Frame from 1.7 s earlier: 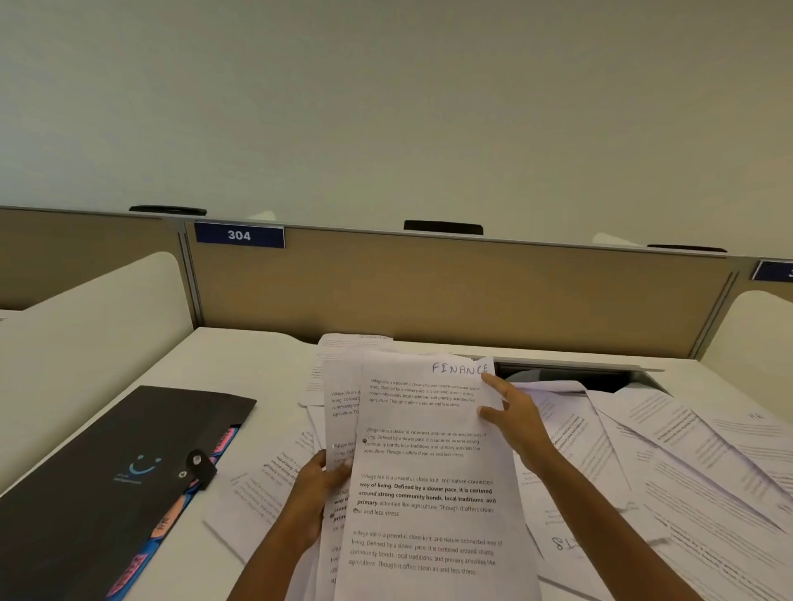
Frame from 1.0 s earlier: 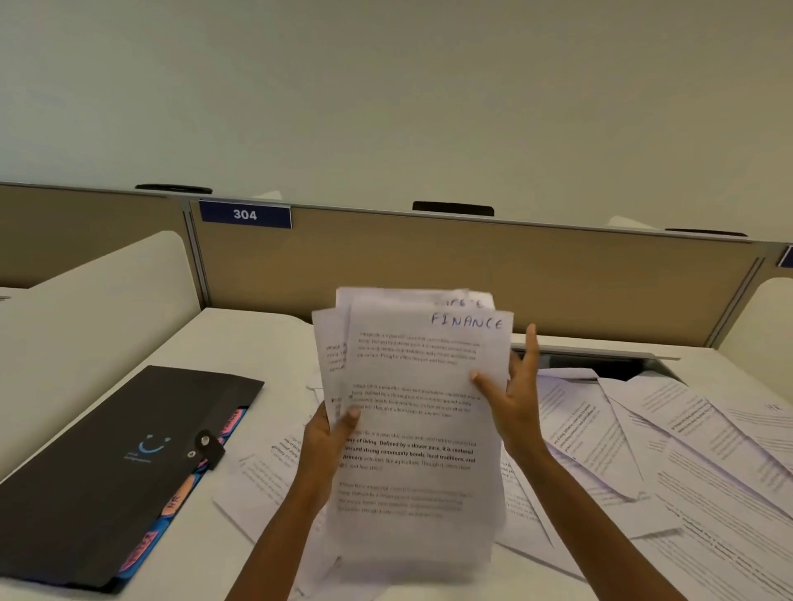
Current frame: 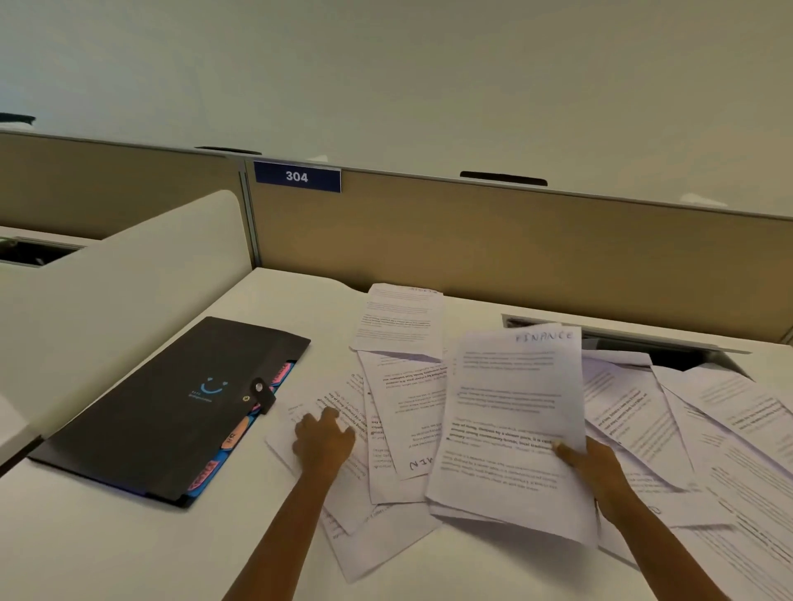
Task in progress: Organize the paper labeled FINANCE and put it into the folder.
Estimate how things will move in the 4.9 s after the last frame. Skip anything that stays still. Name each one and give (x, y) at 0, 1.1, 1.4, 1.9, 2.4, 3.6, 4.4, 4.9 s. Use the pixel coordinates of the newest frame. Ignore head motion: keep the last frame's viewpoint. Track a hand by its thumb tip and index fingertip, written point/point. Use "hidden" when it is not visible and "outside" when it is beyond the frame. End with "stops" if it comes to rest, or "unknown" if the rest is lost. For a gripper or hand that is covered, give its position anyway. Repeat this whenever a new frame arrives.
stack of FINANCE papers: (514, 427) (512, 452) (512, 450) (511, 446) (529, 440) (567, 433) (594, 438) (564, 428)
single FINANCE sheet: (387, 471) (387, 471) (387, 471) (387, 471) (387, 471) (419, 384) (377, 405) (405, 436)
HR sheet: (328, 440) (338, 444) (332, 445) (338, 443) (328, 440) (337, 421) stops
ADMIN sheet: (409, 409) (432, 405) (425, 408) (425, 408) (425, 408) (469, 382) (478, 380) (417, 337)
left hand: (350, 424)/(333, 410) (407, 413)/(397, 400) (369, 420)/(353, 406) (308, 446)/(283, 416) (381, 415)/(361, 414) (398, 372)/(404, 382) (439, 420)/(423, 402) (358, 397)/(350, 386)
right hand: (552, 445)/(554, 443) (562, 479)/(568, 476) (564, 484)/(570, 477) (560, 474)/(568, 472) (572, 472)/(578, 465) (607, 466)/(618, 462) (630, 475)/(638, 470) (608, 459)/(614, 452)

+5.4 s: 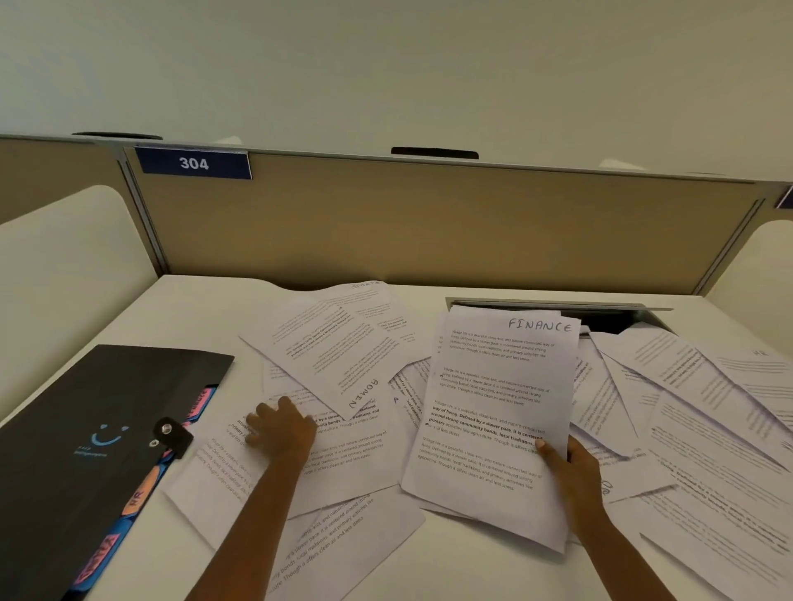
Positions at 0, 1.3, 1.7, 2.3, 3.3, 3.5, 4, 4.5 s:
stack of FINANCE papers: (499, 419) (498, 401) (491, 380) (452, 407) (429, 460) (427, 473) (398, 462) (402, 438)
single FINANCE sheet: (344, 440) (260, 305) (330, 360) (352, 471) (324, 460) (311, 447) hidden hidden
left hand: (307, 413)/(284, 404) (221, 317)/(207, 298) (269, 371)/(279, 356) (352, 422)/(372, 434) (328, 450)/(338, 471) (319, 458)/(323, 463) (324, 468)/(330, 451) (336, 455)/(334, 451)
right hand: (536, 441)/(538, 439) (540, 418)/(548, 409) (536, 415)/(535, 403) (501, 429)/(499, 425) (485, 471)/(485, 468) (483, 479)/(483, 483) (453, 475)/(458, 465) (443, 450)/(450, 432)

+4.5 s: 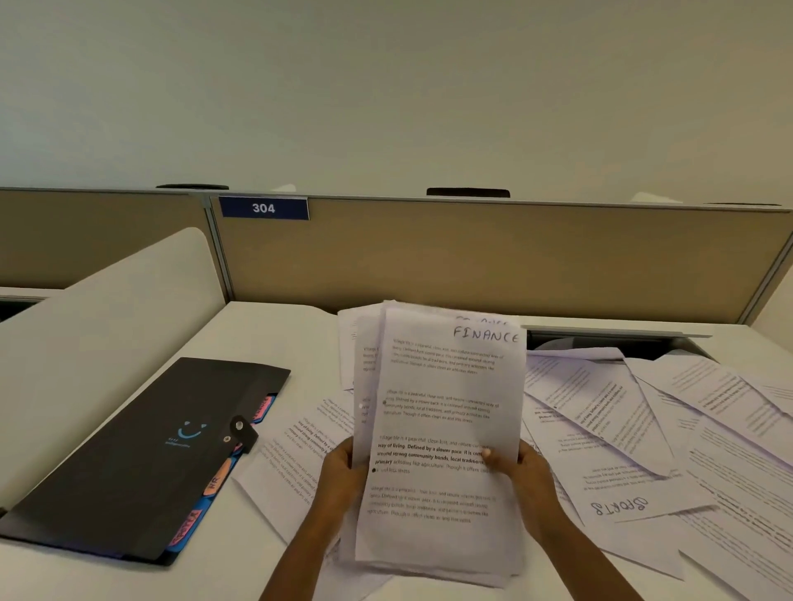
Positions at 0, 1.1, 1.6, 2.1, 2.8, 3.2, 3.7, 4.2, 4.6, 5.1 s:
stack of FINANCE papers: (440, 440) (358, 397) (348, 428) (344, 431) (315, 443) (330, 452) (404, 463) (436, 483) (449, 493) (430, 492)
SPORTS sheet: (601, 465) (608, 463) (630, 472) stops
printed white sheet: (632, 545) (649, 540) (665, 538) (600, 515) stops
left hand: (382, 451)/(381, 447) (332, 417)/(328, 419) (321, 438)/(312, 435) (320, 442)/(311, 440) (291, 454)/(282, 452) (301, 460)/(292, 454) (365, 456)/(365, 450) (349, 467)/(358, 468) (356, 460)/(343, 445) (373, 459)/(378, 467)
right hand: (478, 453)/(484, 440) (528, 476)/(534, 445) (528, 452)/(545, 415) (437, 447)/(450, 422) (423, 459)/(434, 426) (455, 451)/(462, 437) (451, 444)/(449, 448) (492, 463)/(495, 468) (516, 473)/(512, 474) (482, 481)/(485, 474)

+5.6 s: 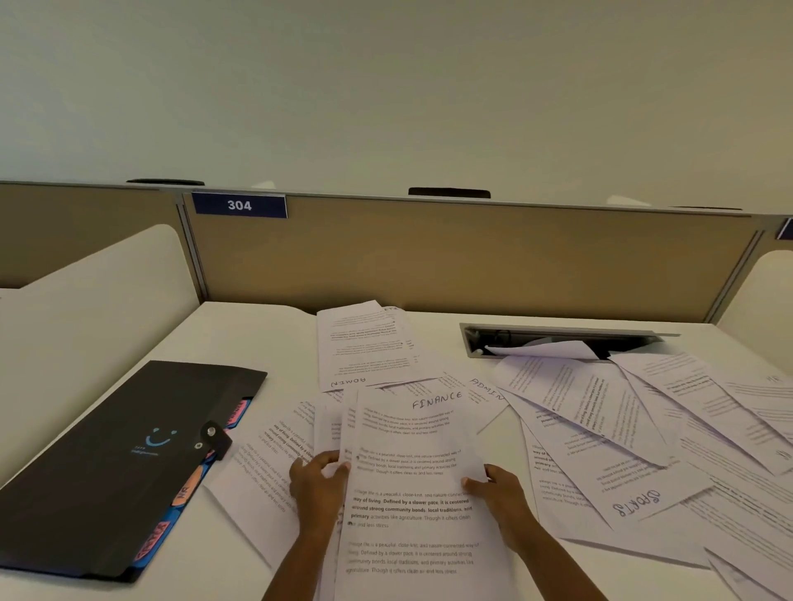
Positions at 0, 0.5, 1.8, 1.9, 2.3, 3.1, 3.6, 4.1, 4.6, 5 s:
stack of FINANCE papers: (411, 489) (422, 454) (398, 394) (401, 396) (409, 412) (423, 445) (409, 473) (408, 449) (396, 437) (382, 430)
SPORTS sheet: (605, 465) (605, 465) (605, 465) (605, 465) (605, 465) (605, 465) (610, 455) (558, 452) (556, 453) (495, 453)
printed white sheet: (570, 511) (570, 511) (570, 511) (570, 511) (570, 511) (570, 511) (656, 531) (572, 538) (522, 500) (473, 556)
left hand: (347, 465)/(342, 455) (353, 424)/(355, 417) (352, 425)/(336, 394) (355, 422)/(338, 388) (374, 455)/(352, 414) (378, 466)/(378, 464) (365, 486)/(364, 478) (366, 446)/(364, 436) (361, 435)/(356, 428) (348, 432)/(345, 427)
right hand: (463, 485)/(461, 479) (469, 445)/(473, 430) (438, 419)/(464, 397) (443, 412)/(457, 391) (446, 430)/(443, 415) (465, 453)/(463, 446) (540, 489)/(568, 455) (472, 550)/(501, 508) (522, 496)/(509, 460) (455, 545)/(450, 506)

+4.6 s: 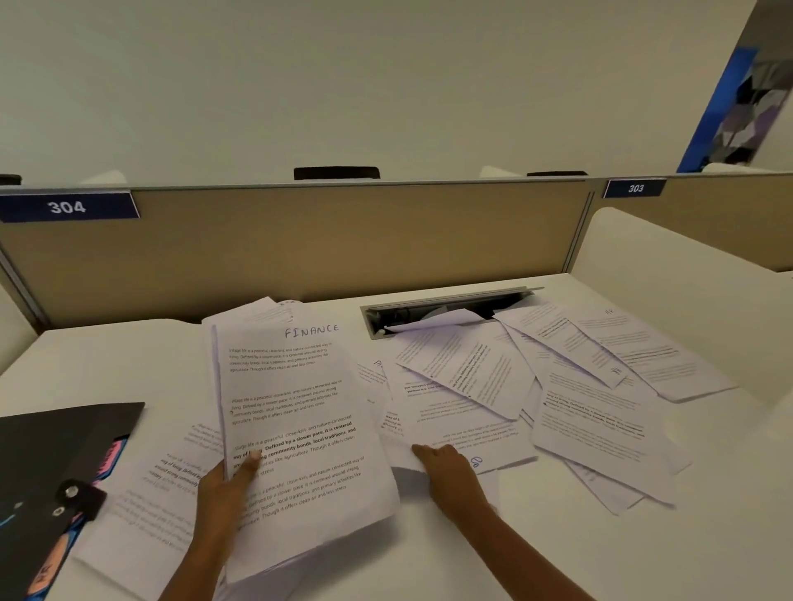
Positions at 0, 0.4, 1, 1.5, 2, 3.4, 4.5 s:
stack of FINANCE papers: (300, 440) (284, 436) (302, 415) (306, 404) (296, 403) (289, 432) (211, 456)
black smiley folder: (43, 493) (43, 493) (43, 493) (43, 493) (43, 493) (43, 493) outside
SPORTS sheet: (452, 415) (399, 429) (358, 456) stops
printed white sheet: (428, 465) (389, 530) stops
curled labeled sheet: (440, 320) (440, 320) (425, 322) (425, 329) (403, 366) (384, 380) (384, 380)
left hand: (259, 449)/(255, 441) (244, 449)/(242, 443) (267, 430)/(258, 423) (274, 412)/(264, 408) (264, 415)/(253, 407) (250, 446)/(253, 443) (9, 531)/outside
right hand: (427, 461)/(413, 432) (370, 527)/(363, 491) (457, 330)/(446, 303) (456, 332)/(456, 324) (388, 426)/(381, 420) (341, 428)/(336, 421) (261, 455)/(259, 449)

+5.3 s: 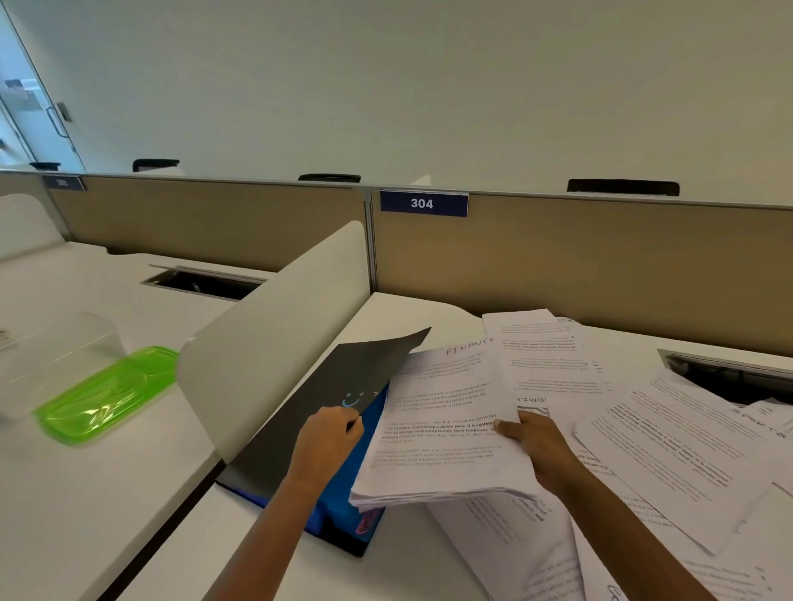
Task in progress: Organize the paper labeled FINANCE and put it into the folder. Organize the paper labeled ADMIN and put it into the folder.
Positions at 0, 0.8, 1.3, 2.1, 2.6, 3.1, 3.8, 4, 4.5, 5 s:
stack of FINANCE papers: (444, 424) (380, 436) (351, 503) hidden hidden hidden hidden hidden hidden hidden
black smiley folder: (316, 434) (320, 433) (325, 435) (330, 438) (337, 440) stops
HR sheet: (496, 533) (496, 533) (496, 533) (480, 476) (510, 498) (522, 499) (522, 499) (522, 499) (511, 490) (508, 493)
SPORTS sheet: (644, 539) (644, 539) (644, 539) (644, 539) (644, 539) (644, 539) (670, 555) (672, 553) (646, 526) (644, 525)
left hand: (358, 413)/(350, 434) (360, 409)/(352, 436) (375, 418)/(376, 423) (396, 525)/(388, 485) (464, 505)/(433, 461) (439, 461)/(431, 428) (459, 500)/(447, 473) (447, 490)/(440, 465) (505, 519)/(488, 482) (600, 526)/(601, 538)
right hand: (494, 425)/(488, 419) (389, 425)/(389, 417) (369, 429)/(356, 435) (495, 508)/(488, 508) (541, 540)/(529, 524) (589, 558)/(574, 535) (593, 513)/(575, 516) (596, 529)/(577, 526) (654, 573)/(645, 532) outside/(761, 587)

